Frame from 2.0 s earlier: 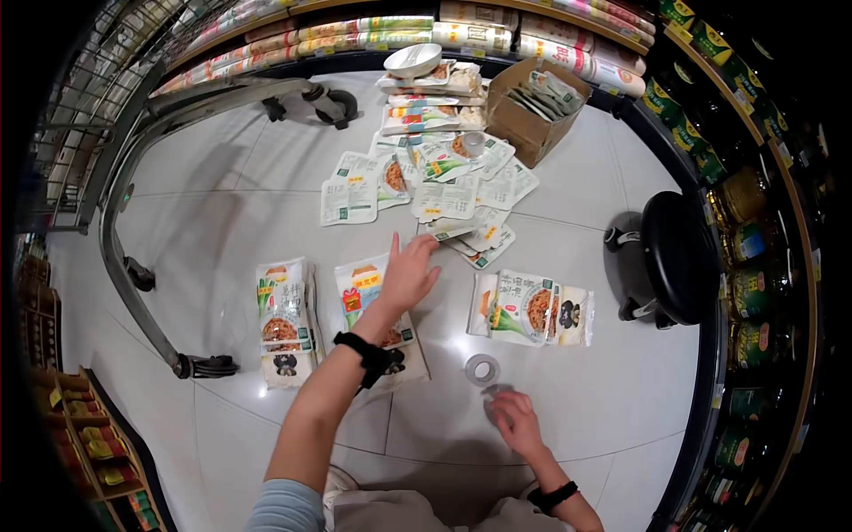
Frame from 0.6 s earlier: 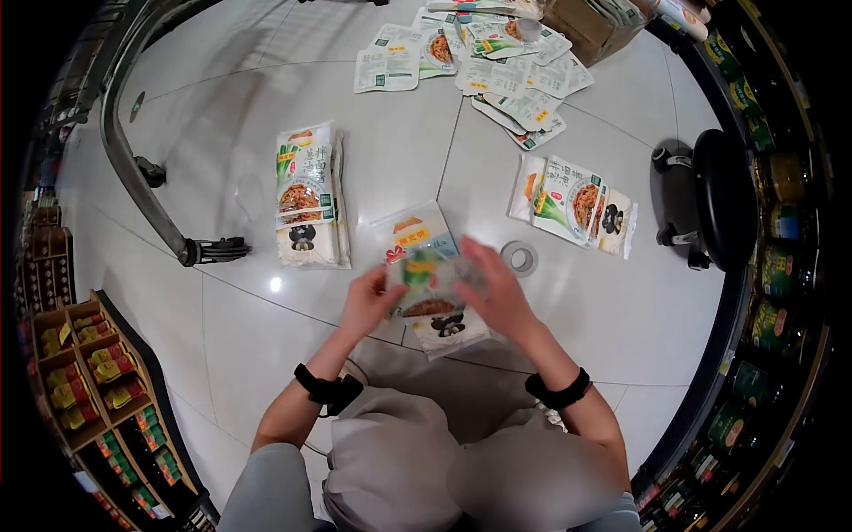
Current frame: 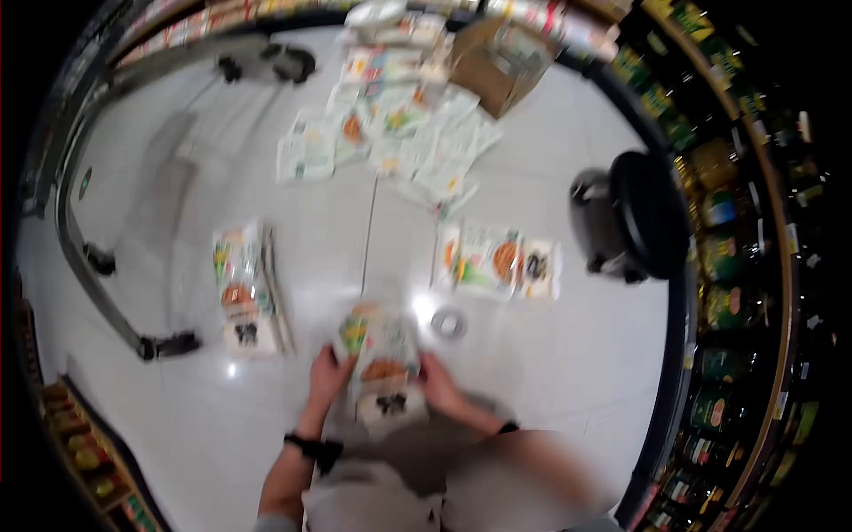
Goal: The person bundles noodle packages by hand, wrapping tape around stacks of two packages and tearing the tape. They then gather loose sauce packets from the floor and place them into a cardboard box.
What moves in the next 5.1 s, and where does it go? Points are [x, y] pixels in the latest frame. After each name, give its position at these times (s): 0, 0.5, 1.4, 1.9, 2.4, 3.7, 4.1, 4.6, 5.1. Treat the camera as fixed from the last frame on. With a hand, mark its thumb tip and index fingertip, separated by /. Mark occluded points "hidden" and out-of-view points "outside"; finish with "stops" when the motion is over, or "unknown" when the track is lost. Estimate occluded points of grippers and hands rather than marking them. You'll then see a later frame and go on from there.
clear tape roll: [447, 323] [447, 323] [439, 371] [427, 410] [455, 358] [448, 368] [443, 357] [449, 335] hidden
left hand: [356, 353]/[337, 350] [361, 355]/[350, 332] [411, 358]/[415, 352] [345, 356]/[347, 360] [302, 355]/[306, 359] [274, 366]/[276, 371] [265, 364]/[272, 363] [317, 356]/[313, 348] [339, 358]/[336, 346]
right hand: [411, 373]/[413, 352] [418, 355]/[420, 355] [445, 389]/[447, 377] [440, 417]/[435, 407] [454, 359]/[442, 349] [445, 367]/[448, 368] [451, 353]/[443, 353] [442, 334]/[459, 330] [430, 335]/[428, 329]

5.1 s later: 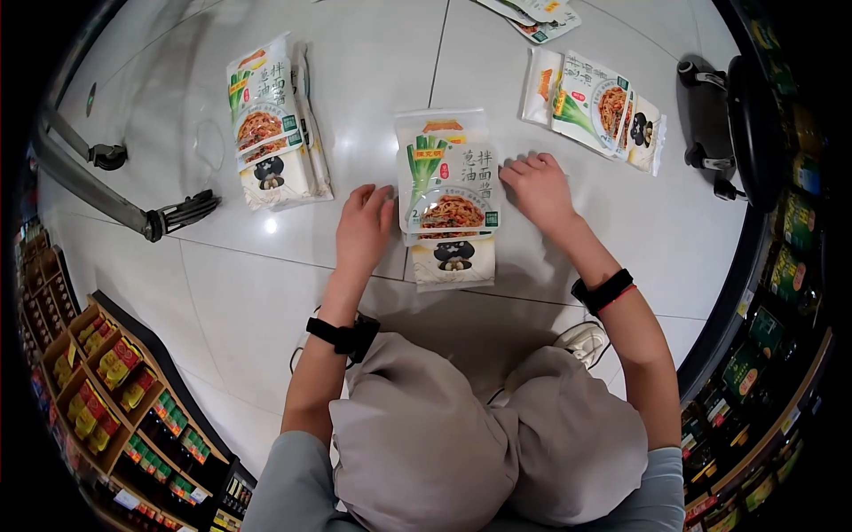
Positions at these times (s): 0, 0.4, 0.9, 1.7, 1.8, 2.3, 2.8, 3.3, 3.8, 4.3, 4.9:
green and white sauce packet: [449, 188] [449, 188] [452, 189] [484, 202] [487, 198] [541, 234] [521, 250] [603, 407] [529, 302] [571, 254] [608, 263]
white noodle package: [449, 201] [449, 201] [449, 199] [478, 201] [480, 199] [510, 223] [462, 251] [442, 245] [441, 247] [491, 220] [609, 254]
left hand: [390, 201]/[387, 185] [390, 198]/[387, 187] [421, 191]/[406, 192] [464, 186]/[464, 176] [465, 181]/[465, 171] [435, 186]/[486, 168] [452, 172]/[480, 178] [451, 165]/[510, 200] [425, 172]/[458, 193] [417, 196]/[469, 169] [553, 298]/[573, 250]
right hand: [514, 180]/[511, 172] [511, 179]/[517, 180] [504, 180]/[502, 176] [529, 171]/[522, 171] [534, 172]/[527, 172] [594, 209]/[583, 221] [539, 216]/[529, 219] [523, 216]/[521, 207] [481, 215]/[516, 209] [577, 206]/[565, 155] [628, 272]/[638, 229]

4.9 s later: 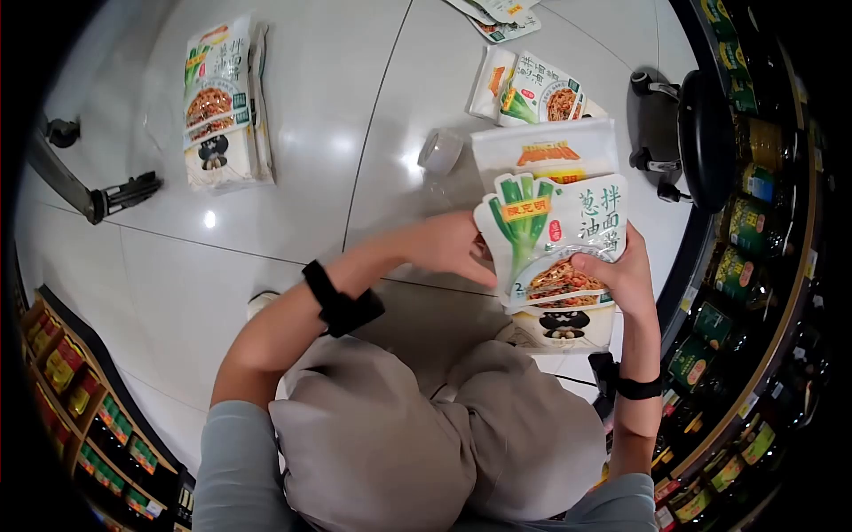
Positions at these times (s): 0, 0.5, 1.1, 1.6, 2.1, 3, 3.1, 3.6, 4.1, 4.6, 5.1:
green and white sauce packet: [556, 239] [577, 234] [579, 243] [578, 243] [585, 220] [571, 236] [577, 233] [555, 227] [676, 250] [660, 244] [529, 304]
white noodle package: [554, 239] [573, 242] [565, 241] [563, 243] [554, 246] [529, 247] [534, 248] [511, 237] [597, 269] [575, 268] [517, 245]
left hand: [497, 282]/[516, 236] [507, 230]/[508, 221] [489, 247]/[493, 235] [509, 241]/[521, 235] [510, 206]/[514, 198] [501, 223]/[503, 213] [513, 221]/[515, 215] [502, 213]/[506, 210] [532, 237]/[514, 228] [526, 219]/[508, 216] [479, 233]/[503, 235]
right hand: [573, 255]/[583, 216] [588, 252]/[596, 218] [586, 257]/[586, 228] [587, 258]/[588, 224] [592, 240]/[573, 225] [564, 239]/[527, 216] [564, 231]/[522, 209] [560, 239]/[520, 208] [579, 221]/[558, 222] [583, 232]/[553, 222] [548, 300]/[543, 228]

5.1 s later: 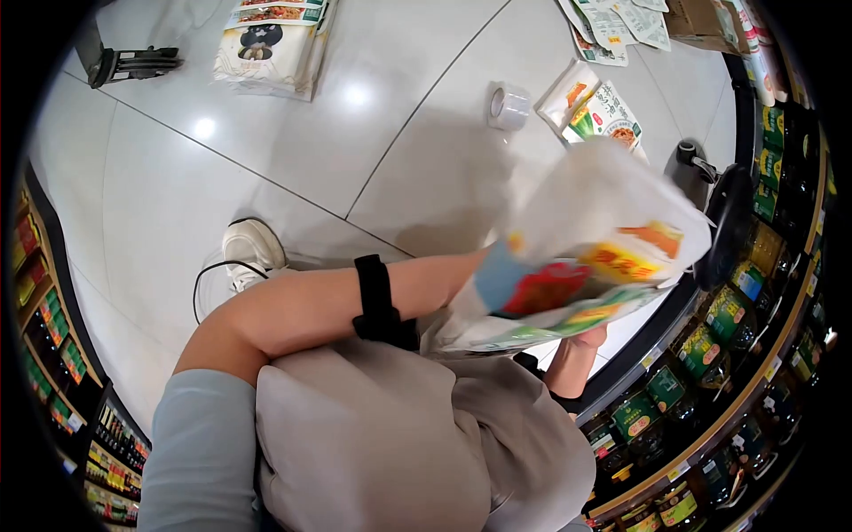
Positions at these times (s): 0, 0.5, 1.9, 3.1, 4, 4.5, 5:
green and white sauce packet: [559, 321] [526, 300] [586, 238] [528, 217] [496, 223] [450, 198] [431, 285]
white noodle package: [566, 259] [525, 258] [570, 240] [526, 241] [495, 234] [493, 299] [435, 278]
clear tape roll: [509, 106] [509, 106] [509, 106] [509, 106] [509, 106] [605, 272] [617, 145]
left hand: [548, 235]/[558, 245] [527, 242]/[531, 243] [535, 181]/[554, 160] [480, 212]/[483, 210] [476, 136]/[482, 103] [615, 324]/[636, 268] [651, 190]/[616, 157]
right hand: [582, 323]/[592, 252] [544, 318]/[542, 244] [608, 255]/[597, 219] [542, 227]/[543, 209] [510, 233]/[516, 208] [505, 232]/[510, 198] [465, 311]/[481, 254]

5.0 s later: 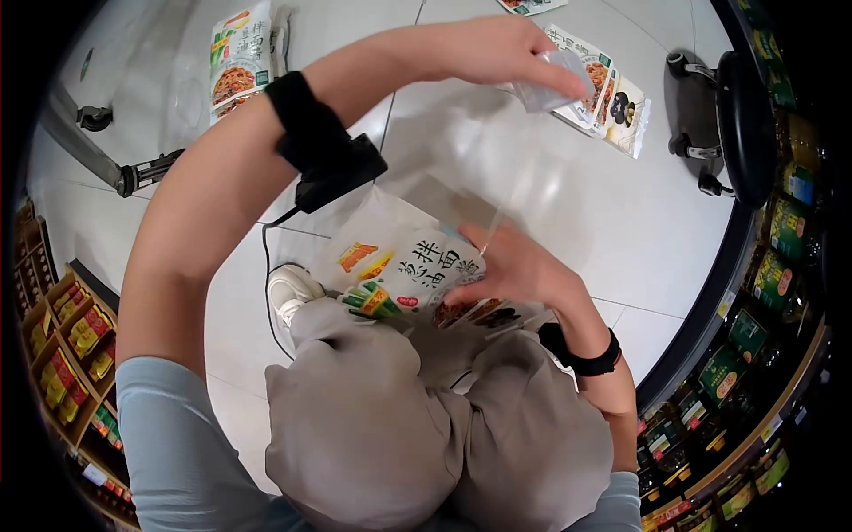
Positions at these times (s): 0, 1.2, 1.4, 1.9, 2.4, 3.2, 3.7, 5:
green and white sauce packet: [419, 279] [525, 184] [486, 182] [493, 188] [493, 188] [485, 187] [486, 179] [485, 190]
white noodle package: [426, 273] [522, 199] [483, 205] [488, 205] [488, 205] [479, 202] [485, 189] [482, 204]
clear tape roll: [551, 80] [348, 205] [368, 209] [450, 169] [494, 191] [528, 234] [380, 248] [553, 242]
left hand: [582, 105]/[547, 92] [348, 220]/[348, 188] [371, 229]/[372, 200] [429, 190]/[438, 178] [447, 211]/[446, 195] [452, 212]/[434, 210] [441, 213]/[429, 208] [455, 219]/[434, 217]
right hand: [452, 295]/[459, 239] [537, 199]/[538, 187] [498, 191]/[503, 187] [505, 213]/[536, 150] [506, 203]/[502, 164] [507, 249]/[535, 223] [373, 260]/[392, 233] [541, 226]/[530, 204]

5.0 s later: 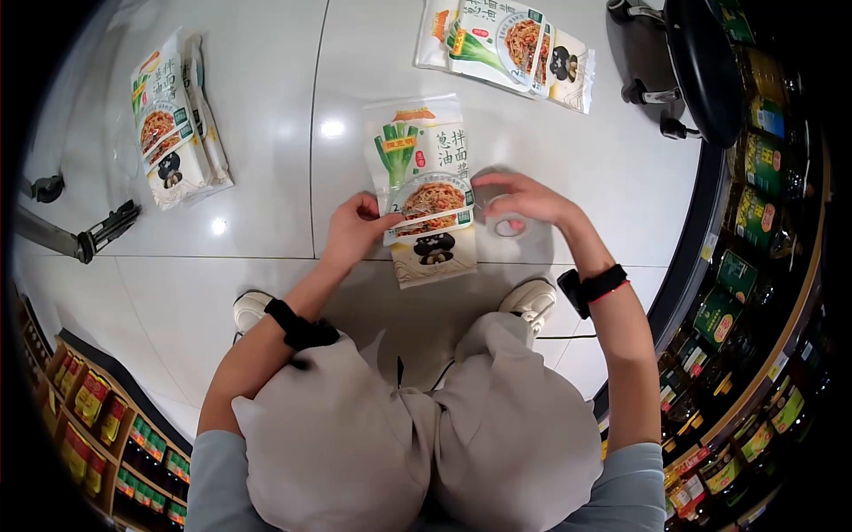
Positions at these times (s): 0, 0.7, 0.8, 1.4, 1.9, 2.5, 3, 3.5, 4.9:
green and white sauce packet: [426, 177] [423, 181] [422, 182] [424, 184] [418, 169] [423, 184] [418, 174] [360, 126] [69, 107]
white noodle package: [426, 192] [425, 194] [424, 195] [425, 196] [418, 193] [422, 194] [419, 185] [373, 128] [305, 101]
clear tape roll: [507, 219] [495, 220] [495, 219] [527, 200] [511, 203] [496, 205] [497, 214] [600, 190] [487, 136]
left hand: [398, 214]/[377, 216] [392, 214]/[380, 212] [391, 216]/[379, 211] [393, 217]/[378, 209] [390, 215]/[376, 207] [388, 217]/[378, 212] [373, 202]/[382, 183] [257, 155]/[320, 111] [418, 158]/[448, 183]
right hand: [491, 205]/[476, 182] [474, 199]/[475, 200] [472, 202]/[474, 202] [509, 197]/[507, 200] [421, 216]/[424, 207] [482, 180]/[473, 185] [485, 175]/[473, 180] [617, 198]/[601, 165] [460, 123]/[417, 97]

